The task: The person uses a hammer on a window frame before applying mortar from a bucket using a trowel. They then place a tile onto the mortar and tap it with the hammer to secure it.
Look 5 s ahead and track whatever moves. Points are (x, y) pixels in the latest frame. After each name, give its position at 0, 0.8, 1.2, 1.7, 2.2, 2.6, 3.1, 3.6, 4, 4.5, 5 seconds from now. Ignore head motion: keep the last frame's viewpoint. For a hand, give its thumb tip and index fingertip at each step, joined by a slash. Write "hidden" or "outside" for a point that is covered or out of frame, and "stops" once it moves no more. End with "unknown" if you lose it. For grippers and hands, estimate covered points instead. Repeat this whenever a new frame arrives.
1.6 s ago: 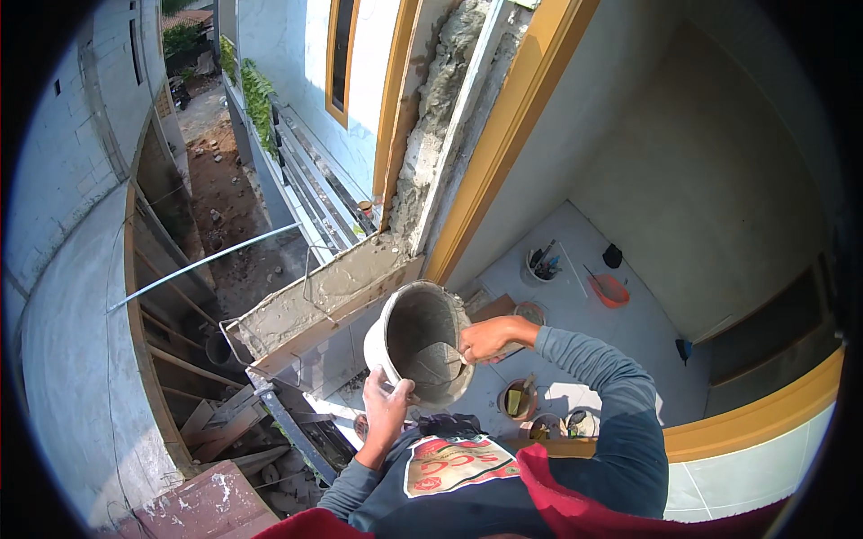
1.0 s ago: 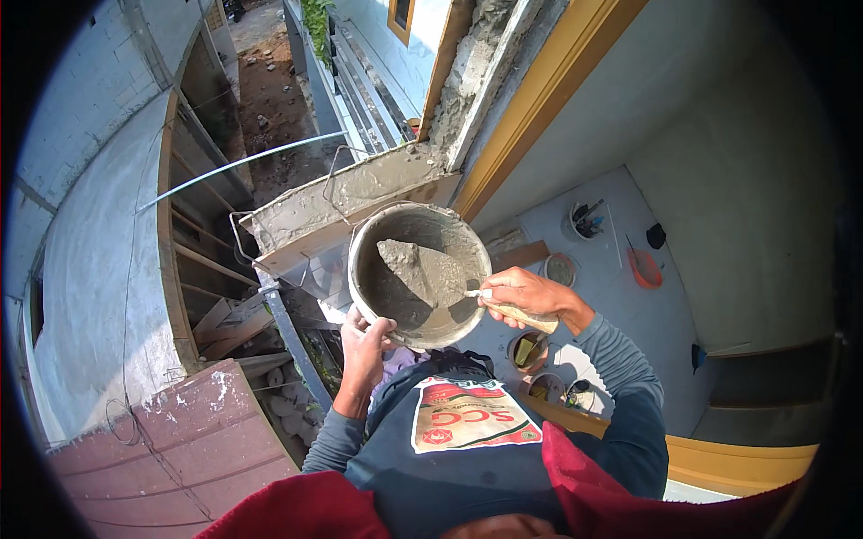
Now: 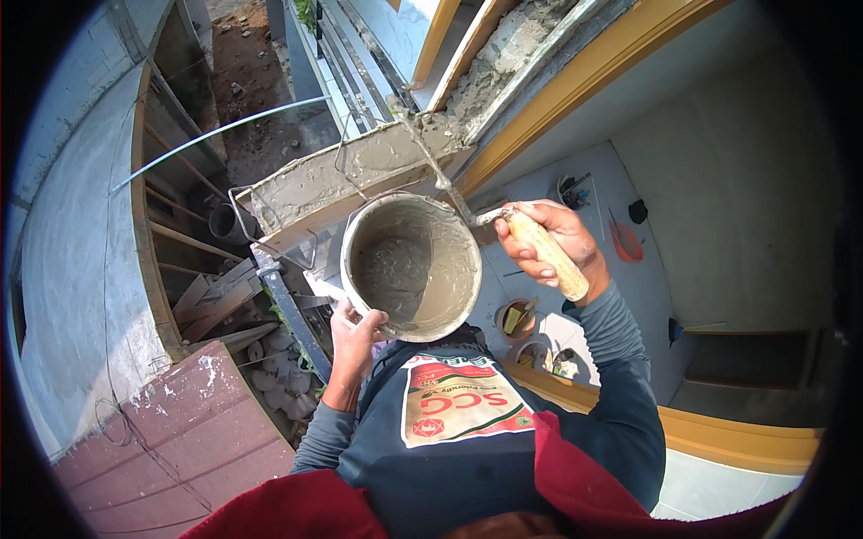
trowel with wooden handle: (491, 216) (492, 167) (510, 143) (518, 141) (520, 154) (501, 161) (532, 168) (499, 173) (514, 150) (457, 220) (504, 165)
left hand: (382, 313)/(377, 290) (395, 308)/(390, 288) (389, 311)/(387, 289) (389, 307)/(386, 289) (387, 308)/(384, 288) (393, 305)/(389, 286) stops
right hand: (528, 200)/(505, 224) (502, 159)/(491, 177) (525, 136)/(509, 155) (528, 143)/(515, 157) (549, 157)/(525, 174) (492, 179)/(500, 178) (510, 182)/(518, 183) (496, 182)/(498, 186) (518, 159)/(510, 164) (489, 221)/(469, 232) (539, 165)/(511, 174)

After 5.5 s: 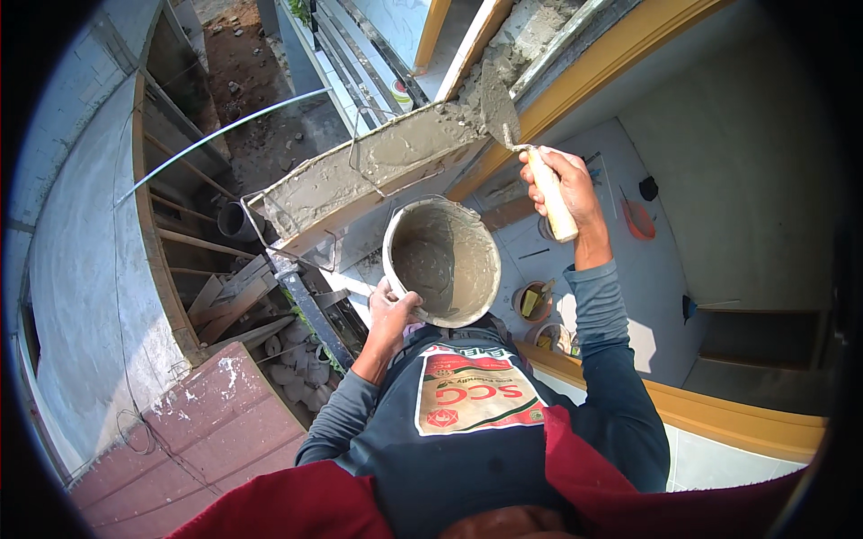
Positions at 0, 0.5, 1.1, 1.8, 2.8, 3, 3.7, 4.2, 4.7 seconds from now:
trowel with wooden handle: (523, 148) (540, 146) (573, 159) (565, 154) (519, 150) (530, 137) (526, 126) (539, 142) (530, 134)
right hand: (545, 149)/(525, 159) (574, 147)/(548, 158) (604, 167)/(586, 168) (594, 162)/(575, 163) (551, 149)/(525, 157) (559, 140)/(534, 144) (545, 128)/(526, 133) (549, 137)/(534, 144) (540, 125)/(524, 134)

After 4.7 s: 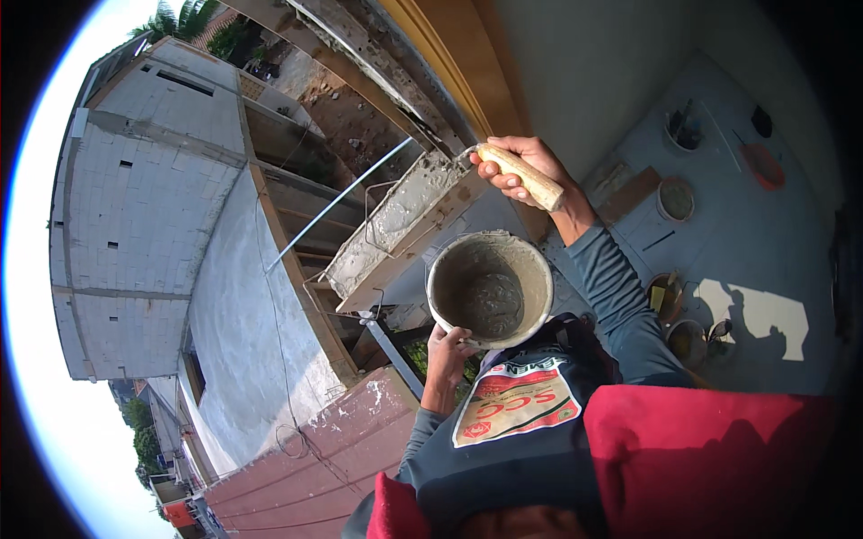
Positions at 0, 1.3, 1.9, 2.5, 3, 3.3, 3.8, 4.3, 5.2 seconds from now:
trowel with wooden handle: (488, 154) (469, 166) (472, 175) (467, 170) (471, 181) (477, 185) (480, 188) stops
left hand: (465, 331)/(462, 315) (486, 312)/(486, 297) (485, 317)/(484, 300) (486, 319)/(486, 303) (484, 319)/(483, 303) stops
right hand: (497, 137)/(480, 157) (469, 189)/(478, 194) (469, 195)/(478, 197) (464, 192)/(475, 194) (470, 201)/(481, 206) (474, 207)/(486, 212) (476, 208)/(488, 212) (484, 207)/(496, 204) (489, 213)/(498, 194)

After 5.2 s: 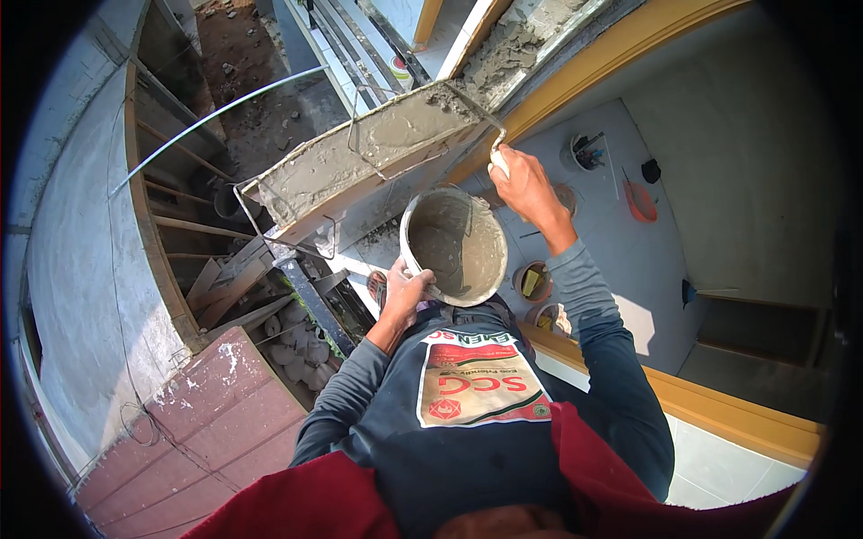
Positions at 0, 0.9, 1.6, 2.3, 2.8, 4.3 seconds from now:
trowel with wooden handle: (496, 140) (485, 145) (497, 163) (486, 150) (451, 181) (442, 185)
right hand: (495, 166)/(501, 151) (486, 169)/(490, 164) (509, 168)/(493, 171) (503, 151)/(486, 158) (471, 179)/(451, 190) (465, 183)/(446, 194)

